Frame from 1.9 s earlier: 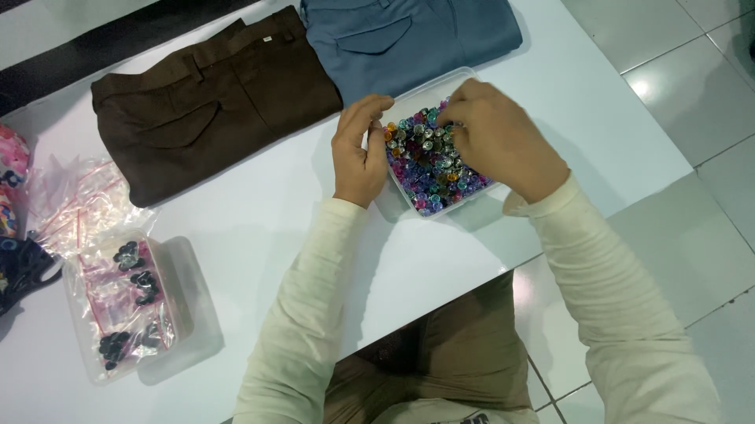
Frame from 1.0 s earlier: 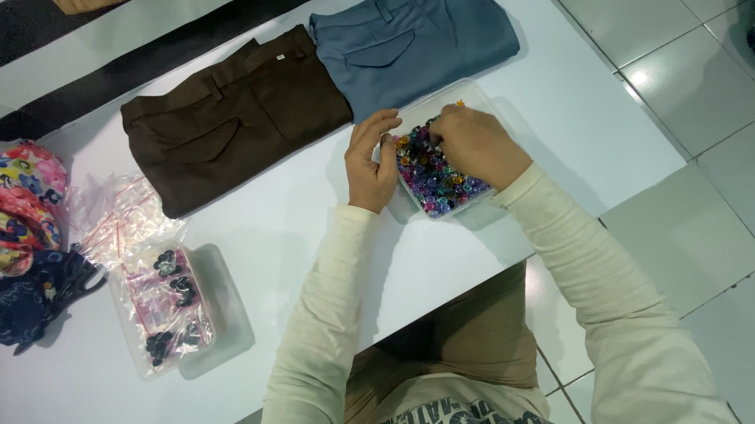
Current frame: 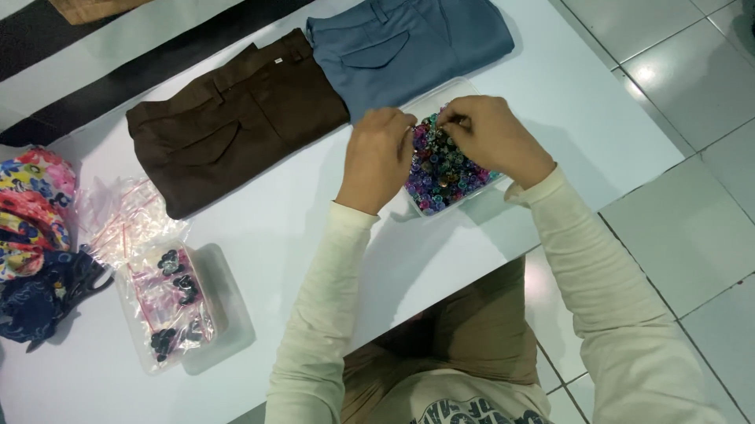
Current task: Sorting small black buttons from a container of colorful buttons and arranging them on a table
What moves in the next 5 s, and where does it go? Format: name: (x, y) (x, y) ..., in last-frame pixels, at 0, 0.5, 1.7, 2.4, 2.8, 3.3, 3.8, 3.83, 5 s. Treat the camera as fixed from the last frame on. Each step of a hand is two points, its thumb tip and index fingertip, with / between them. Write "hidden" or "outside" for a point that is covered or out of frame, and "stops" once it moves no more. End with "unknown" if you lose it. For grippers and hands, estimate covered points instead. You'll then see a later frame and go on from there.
left hand: (408, 132)/(416, 124) (432, 143)/(444, 126) (424, 151)/(423, 156) (439, 146)/(437, 145) (429, 138)/(448, 137) (426, 163)/(438, 155) (418, 158)/(424, 151) (418, 158)/(424, 150) (294, 208)/(297, 198)
right hand: (450, 124)/(441, 122) (453, 134)/(439, 111) (463, 125)/(452, 122) (473, 137)/(464, 130) (471, 134)/(459, 129) (462, 154)/(457, 151) (455, 136)/(446, 130) (454, 138)/(448, 131) (323, 217)/(312, 206)

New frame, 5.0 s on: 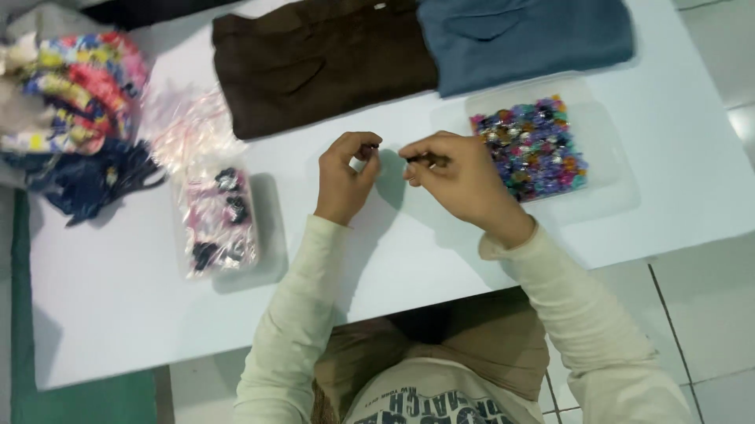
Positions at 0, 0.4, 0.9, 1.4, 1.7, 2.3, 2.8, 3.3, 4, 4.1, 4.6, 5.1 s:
small black button: (373, 146) (364, 143) (354, 140) (345, 137) (345, 140) (351, 141) stops
small black button: (410, 159) (395, 150) (378, 139) (364, 130) (359, 135) (372, 140) stops
left hand: (371, 153)/(379, 142) (344, 154)/(351, 148) (348, 143)/(351, 139) (345, 144)/(345, 133) (349, 145)/(345, 133) (359, 147)/(355, 126) (508, 166)/(509, 166) (519, 135)/(550, 128) (540, 117)/(529, 120) (527, 129)/(530, 119) (512, 130)/(526, 116) (504, 118)/(510, 108)
right hand: (407, 167)/(400, 152) (356, 143)/(349, 141) (357, 135)/(352, 135) (365, 135)/(358, 124) (360, 140)/(351, 126) (378, 163)/(374, 143) (557, 137)/(549, 128) (604, 112)/(580, 102) (616, 108)/(597, 119) (618, 107)/(597, 111) (512, 171)/(512, 149) (533, 124)/(520, 112)

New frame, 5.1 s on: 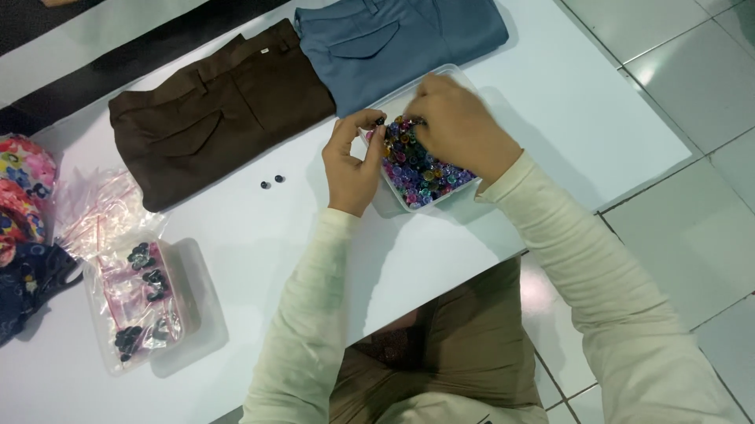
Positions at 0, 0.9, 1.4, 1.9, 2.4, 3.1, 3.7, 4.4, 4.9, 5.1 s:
left hand: (379, 127)/(381, 116) (376, 123)/(375, 111) (375, 128)/(376, 114) (378, 128)/(378, 114) (399, 138)/(408, 134) (396, 154)/(400, 158) (377, 151)/(405, 147) (390, 147)/(404, 142) (391, 148)/(402, 142) (400, 129)/(404, 126)
right hand: (421, 125)/(406, 117) (423, 120)/(421, 119) (437, 143)/(440, 128) (425, 128)/(420, 125) (460, 131)/(459, 132) (442, 123)/(435, 118) (439, 121)/(418, 98) (445, 138)/(439, 133) (464, 119)/(454, 121) (466, 126)/(453, 120)

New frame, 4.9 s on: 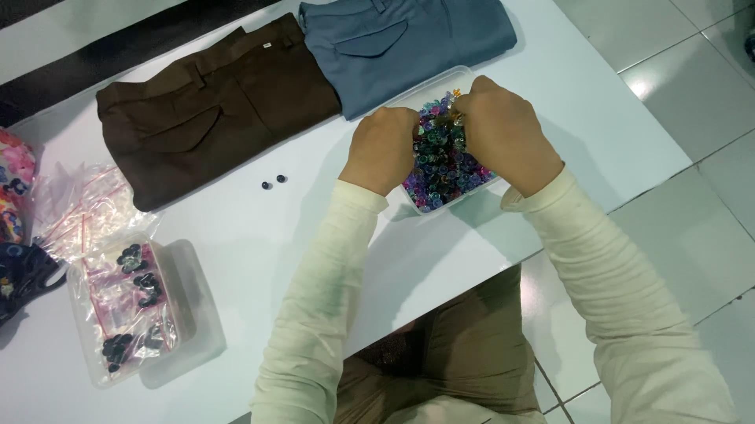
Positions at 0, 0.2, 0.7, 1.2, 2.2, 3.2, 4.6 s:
small black button: hidden hidden hidden hidden hidden (427, 118) (266, 199)
small black button: hidden hidden hidden hidden hidden (445, 124) (278, 193)
left hand: (398, 145)/(410, 139) (409, 126)/(412, 123) (428, 155)/(434, 145) (394, 126)/(401, 120) (380, 119)/(401, 119) (432, 125)/(442, 113) (263, 210)/(262, 198)
right hand: (475, 117)/(463, 120) (476, 124)/(462, 119) (511, 125)/(476, 96) (438, 164)/(443, 174) (473, 128)/(440, 121) (438, 134)/(434, 102) (282, 201)/(275, 192)

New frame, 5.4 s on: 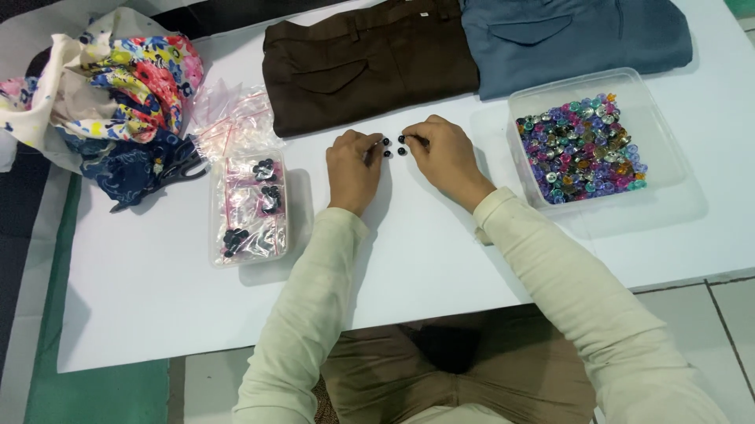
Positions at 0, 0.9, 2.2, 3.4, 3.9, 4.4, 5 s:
clear container of colorful buttons: (590, 140) (590, 140) (590, 137) (577, 130) (581, 131) (584, 136) (584, 136)
left hand: (378, 148)/(380, 140) (373, 158)/(374, 152) (542, 157)/(549, 156) (514, 108)/(540, 88) (515, 98)/(545, 86) (581, 100)/(584, 99) (560, 93)/(557, 93)
right hand: (413, 139)/(406, 135) (423, 163)/(419, 156) (643, 181)/(624, 189) (609, 120)/(579, 118) (587, 129)/(584, 123) (597, 112)/(626, 43) (595, 130)/(569, 126)

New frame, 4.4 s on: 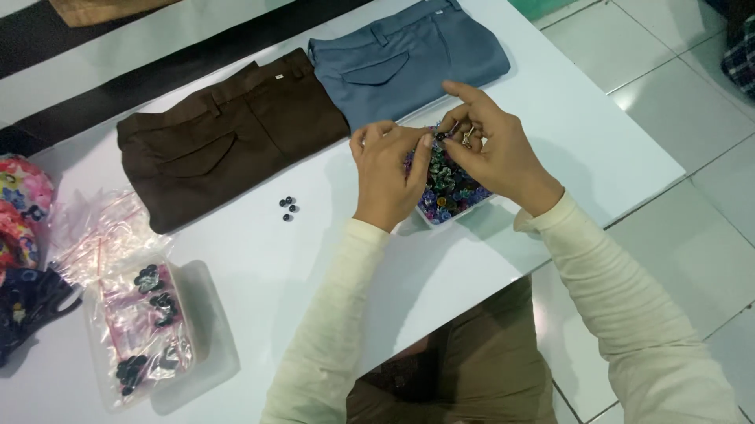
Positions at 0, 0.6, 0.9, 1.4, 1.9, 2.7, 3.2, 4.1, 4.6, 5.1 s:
left hand: (428, 140)/(433, 136) (412, 134)/(411, 134) (412, 135)/(411, 136) (410, 152)/(406, 154) (392, 122)/(395, 133) (379, 127)/(383, 125) (380, 126)/(388, 128) (391, 149)/(395, 144) (425, 170)/(435, 169) (405, 159)/(409, 164)
right hand: (447, 144)/(444, 87) (457, 152)/(437, 153) (469, 162)/(462, 159) (463, 168)/(437, 168) (436, 148)/(412, 148) (439, 142)/(444, 147) (430, 151)/(430, 149) (436, 160)/(433, 155) (474, 72)/(461, 71) (462, 130)/(451, 128)

